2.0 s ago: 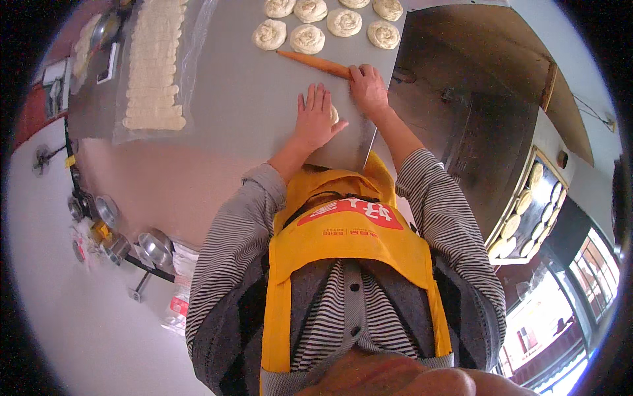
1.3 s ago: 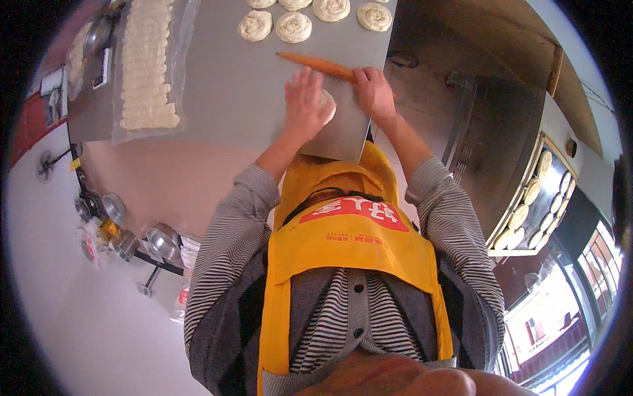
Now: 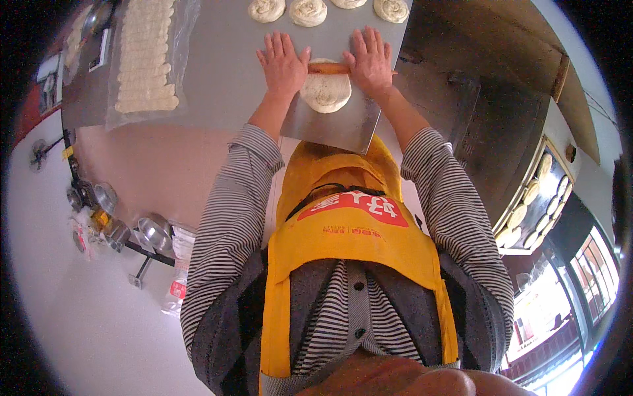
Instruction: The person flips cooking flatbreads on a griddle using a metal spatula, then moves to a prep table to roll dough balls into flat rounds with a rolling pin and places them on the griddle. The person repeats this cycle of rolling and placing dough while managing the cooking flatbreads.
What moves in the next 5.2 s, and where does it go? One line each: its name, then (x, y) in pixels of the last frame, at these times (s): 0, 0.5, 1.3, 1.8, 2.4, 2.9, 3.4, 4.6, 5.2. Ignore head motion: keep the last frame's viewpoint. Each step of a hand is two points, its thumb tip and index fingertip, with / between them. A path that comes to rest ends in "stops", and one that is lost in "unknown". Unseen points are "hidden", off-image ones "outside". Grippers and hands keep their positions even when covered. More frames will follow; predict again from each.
tapered wooden rolling pin: (329, 68) (351, 120) (381, 101) (319, 80) (319, 79) (324, 88) (321, 112) (386, 89) (386, 89)
round of coiled white dough: (325, 87) (325, 93) (311, 102) (314, 100) (314, 100) (318, 99) (315, 99) (403, 159) (523, 224)
left hand: (308, 59)/(288, 40) (313, 81)/(301, 70) (290, 96)/(279, 91) (296, 74)/(278, 56) (298, 81)/(276, 60) (304, 94)/(289, 71) (304, 111)/(288, 87) (393, 159)/(392, 151) (526, 221)/(525, 220)
right hand: (345, 60)/(356, 37) (374, 129)/(367, 113) (400, 118)/(401, 106) (338, 87)/(342, 67) (339, 95)/(342, 77) (347, 98)/(352, 77) (344, 127)/(347, 106) (439, 172)/(447, 155) (518, 229)/(522, 226)

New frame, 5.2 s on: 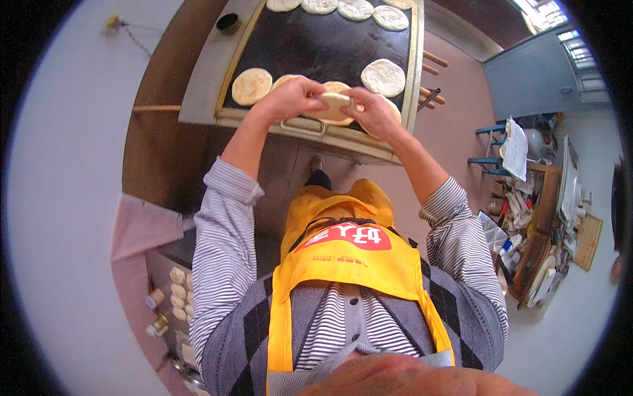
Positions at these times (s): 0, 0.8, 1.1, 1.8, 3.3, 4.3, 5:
tapered wooden rolling pin: (228, 319) (228, 319) (228, 319) (228, 319) (239, 292) (236, 340) (230, 337)
round of coiled white dough: (332, 106) (341, 71) (332, 65) (339, 69) (339, 69) hidden hidden
round of coiled white dough: (194, 281) (194, 281) (194, 281) (194, 281) (205, 284) (253, 322) (252, 314)
left hand: (323, 108)/(326, 102) (325, 73)/(331, 67) (274, 108)/(275, 99) (264, 289)/(257, 282) (209, 281)/(204, 282) (263, 320)/(255, 320) (246, 315)/(238, 322)
right hand: (344, 110)/(342, 99) (350, 84)/(344, 73) (337, 70)/(335, 62) (274, 244)/(272, 239) (266, 261)/(255, 263) (254, 308)/(247, 311) (243, 300)/(236, 294)

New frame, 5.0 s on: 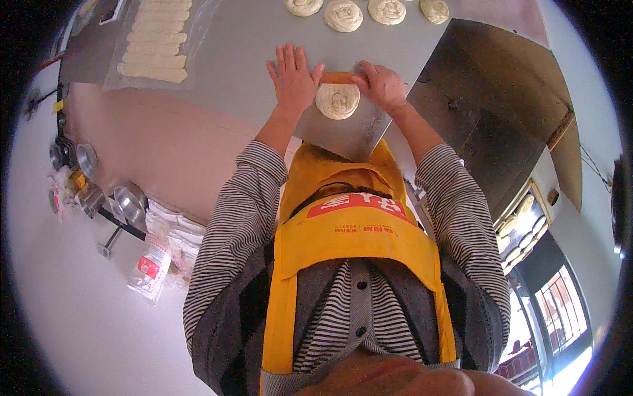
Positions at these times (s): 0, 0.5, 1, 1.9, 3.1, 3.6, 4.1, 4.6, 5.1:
tapered wooden rolling pin: (339, 78) (348, 82) (350, 98) (382, 134) (342, 110) (347, 93) (344, 115) (382, 73) (401, 76)
round of coiled white dough: (337, 98) (340, 96) (339, 96) (338, 102) (332, 100) (331, 99) (328, 99) (326, 98) (451, 194)
left hand: (320, 75)/(301, 54) (322, 82)/(306, 60) (321, 94)/(305, 71) (335, 93)/(327, 78) (316, 104)/(301, 79) (315, 91)/(303, 68) (292, 114)/(277, 93) (313, 98)/(304, 95) (432, 178)/(437, 169)
right hand: (355, 84)/(363, 72) (362, 83)/(370, 62) (360, 110)/(363, 90) (397, 146)/(396, 134) (355, 117)/(361, 96) (359, 107)/(365, 84) (361, 124)/(362, 109) (379, 103)/(382, 91) (449, 198)/(461, 185)

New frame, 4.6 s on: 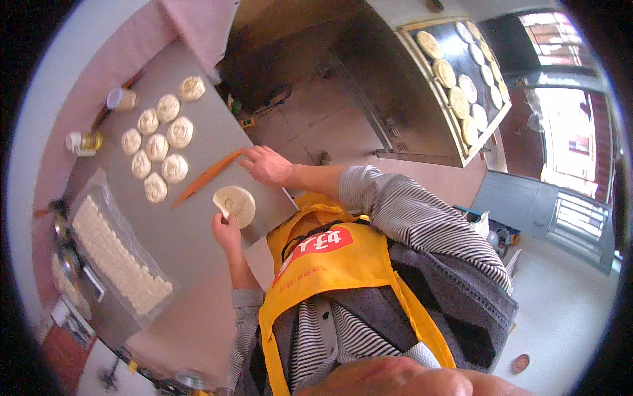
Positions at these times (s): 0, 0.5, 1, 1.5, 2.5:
tapered wooden rolling pin: (211, 175) (220, 158) stops
round of coiled white dough: (234, 206) (337, 156) (456, 83) (455, 68) (464, 64)
left hand: (232, 214)/(228, 218) (314, 168)/(312, 157) (448, 77)/(451, 76) (438, 66)/(444, 68) (301, 145)/(294, 139)
right hand: (253, 170)/(245, 163) (365, 145)/(359, 125) (449, 94)/(447, 89) (451, 84)/(452, 78) (381, 110)/(377, 104)

